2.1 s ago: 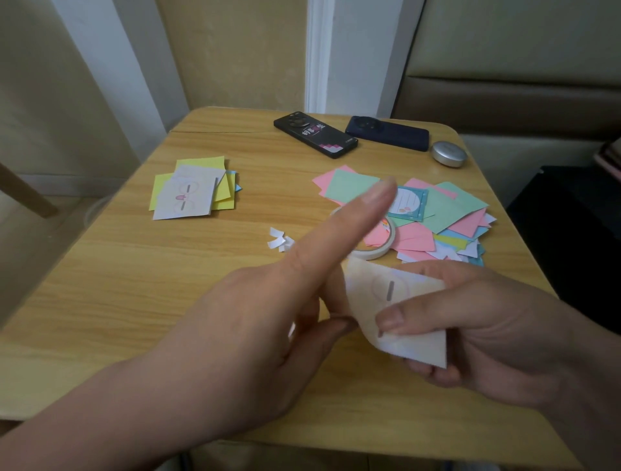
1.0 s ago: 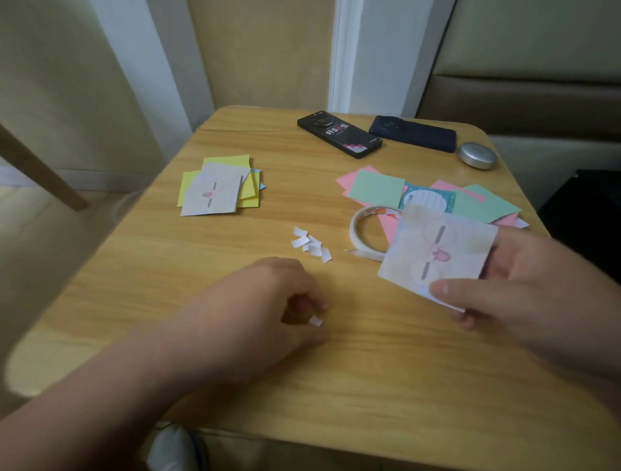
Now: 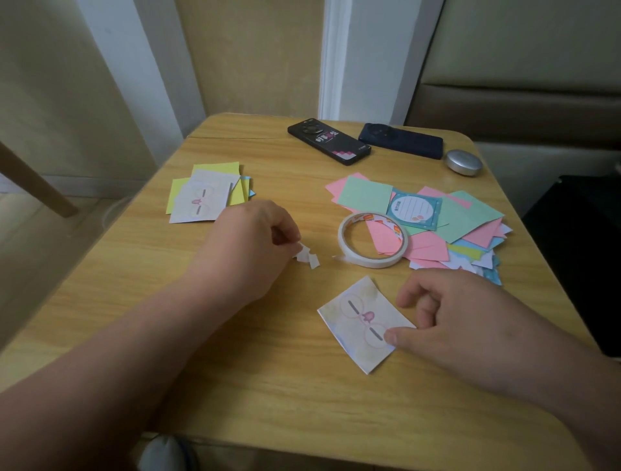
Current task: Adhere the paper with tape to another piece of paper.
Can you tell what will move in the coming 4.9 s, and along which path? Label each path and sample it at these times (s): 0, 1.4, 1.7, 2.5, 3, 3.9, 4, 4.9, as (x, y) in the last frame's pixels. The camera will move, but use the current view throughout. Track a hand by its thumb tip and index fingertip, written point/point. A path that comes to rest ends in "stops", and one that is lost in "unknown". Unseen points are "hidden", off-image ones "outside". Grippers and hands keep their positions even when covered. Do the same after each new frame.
roll of white double-sided tape: (373, 240) (373, 240) (373, 240) (402, 226) (411, 227) (380, 327) (388, 321) (393, 323)
left hand: (298, 239)/(299, 235) (297, 230)/(297, 206) (308, 228)/(296, 219) (322, 233)/(331, 245) (346, 272)/(342, 269) (402, 290)/(402, 255) (403, 286)/(407, 233) (391, 256)/(390, 246)
right hand: (380, 331)/(401, 307) (384, 319)/(399, 305) (385, 266)/(388, 259) (418, 247)/(408, 258) (433, 241)/(423, 254) (375, 283)/(366, 245) (379, 272)/(351, 278) (372, 270)/(354, 307)

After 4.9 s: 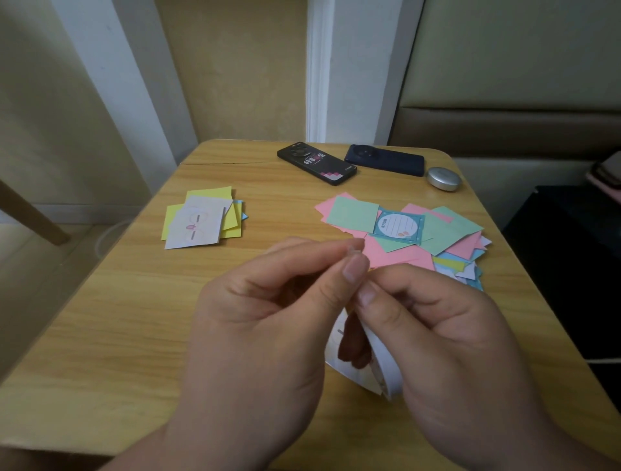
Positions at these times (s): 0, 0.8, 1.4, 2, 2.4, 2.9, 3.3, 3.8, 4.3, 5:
roll of white double-sided tape: (376, 338) (398, 249) (395, 266) stops
short piece of white tape: hidden (295, 268) (352, 296) (364, 293) (372, 291) (382, 288) (386, 289) (375, 299) hidden hidden
left hand: (371, 277)/(369, 269) (321, 305)/(306, 276) (327, 383)/(361, 301) (364, 390)/(403, 298) (360, 396)/(399, 301) (356, 380)/(397, 289) (370, 391)/(400, 295) (356, 364)/(383, 306) (276, 257)/(285, 246) (298, 279)/(293, 264)
right hand: (355, 291)/(340, 325) (367, 252)/(370, 169) (362, 328)/(363, 350) (387, 304)/(376, 327) (385, 305)/(370, 324) (383, 298)/(365, 308) (380, 303)/(382, 323) (390, 319)/(387, 335) (334, 281)/(335, 290) (364, 255)/(341, 260)

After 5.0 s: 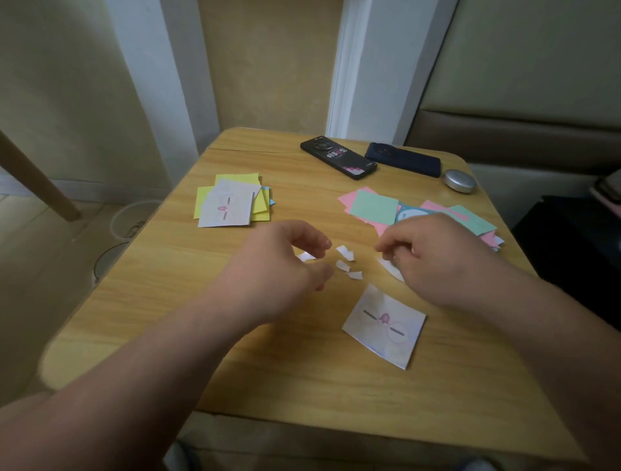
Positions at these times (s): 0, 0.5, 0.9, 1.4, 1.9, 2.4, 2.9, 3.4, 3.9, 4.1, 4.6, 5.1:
white paper with cartoon face: (384, 325) (391, 327) (408, 290) (415, 313) (414, 287) (419, 307) (433, 307) (445, 313) (458, 315) (439, 300) (439, 293) (443, 290)
left hand: (336, 259)/(332, 245) (377, 327)/(374, 272) (399, 324)/(390, 286) (381, 294)/(373, 254) (390, 311)/(374, 263) (387, 299)/(367, 253) (385, 303)/(398, 278) (400, 311)/(418, 287) (409, 301)/(431, 299) (382, 296)/(419, 295) (396, 308)/(432, 233) (368, 289)/(328, 187)
right hand: (394, 243)/(370, 247) (388, 347)/(413, 326) (440, 272)/(423, 284) (432, 272)/(433, 297) (430, 272)/(414, 266) (424, 274)/(412, 284) (432, 299)/(402, 300) (444, 306)/(411, 309) (459, 287)/(436, 302) (462, 278)/(415, 301) (435, 309)/(433, 326) (421, 315)/(405, 333)

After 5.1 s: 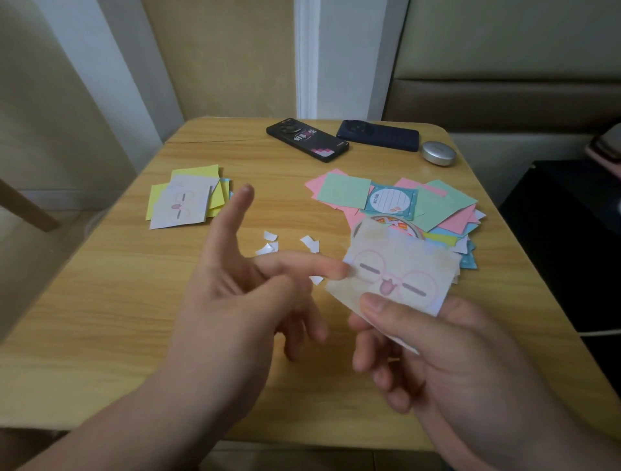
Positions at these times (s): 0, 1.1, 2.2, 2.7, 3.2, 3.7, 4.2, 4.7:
white paper with cartoon face: (393, 283) (362, 290) (379, 265) (373, 266) (377, 256) (376, 251) (337, 281) (342, 298)
left hand: (306, 288)/(252, 173) (291, 248)/(298, 291) (298, 243)/(289, 254) (303, 263)/(308, 256) (323, 265)/(299, 269) (298, 199)/(274, 279) (327, 306)/(331, 266) (321, 281)/(315, 291)
right hand: (361, 316)/(345, 338) (353, 334)/(362, 347) (366, 303)/(375, 320) (355, 293)/(363, 306) (356, 289)/(368, 307) (368, 278)/(374, 311) (362, 289)/(370, 298) (352, 277)/(355, 284)

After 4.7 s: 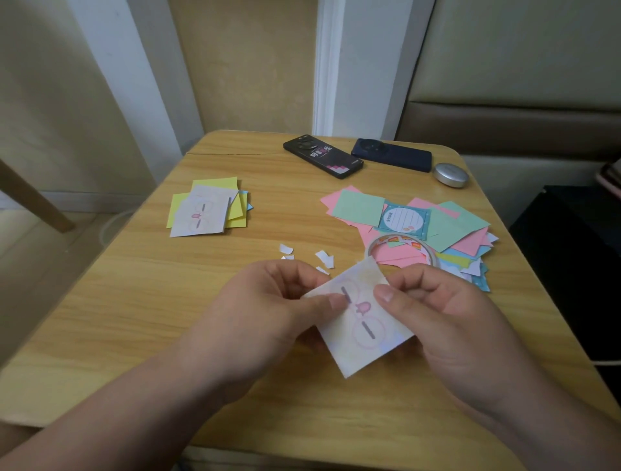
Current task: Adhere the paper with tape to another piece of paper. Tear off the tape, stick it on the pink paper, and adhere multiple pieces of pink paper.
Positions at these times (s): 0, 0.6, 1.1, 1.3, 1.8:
white paper with cartoon face: (360, 315) (353, 326) (336, 290) (332, 287) (325, 290)
mint green paper square: (358, 208) (358, 208) (358, 208) (356, 205) (367, 178)
left hand: (339, 297)/(333, 307) (347, 323)/(333, 320) (328, 282)/(321, 287) (326, 278)/(316, 284) (326, 277)/(299, 242)
right hand: (370, 295)/(373, 302) (363, 315)/(372, 330) (369, 208)/(382, 193) (351, 216)/(370, 184) (377, 175)/(379, 180)

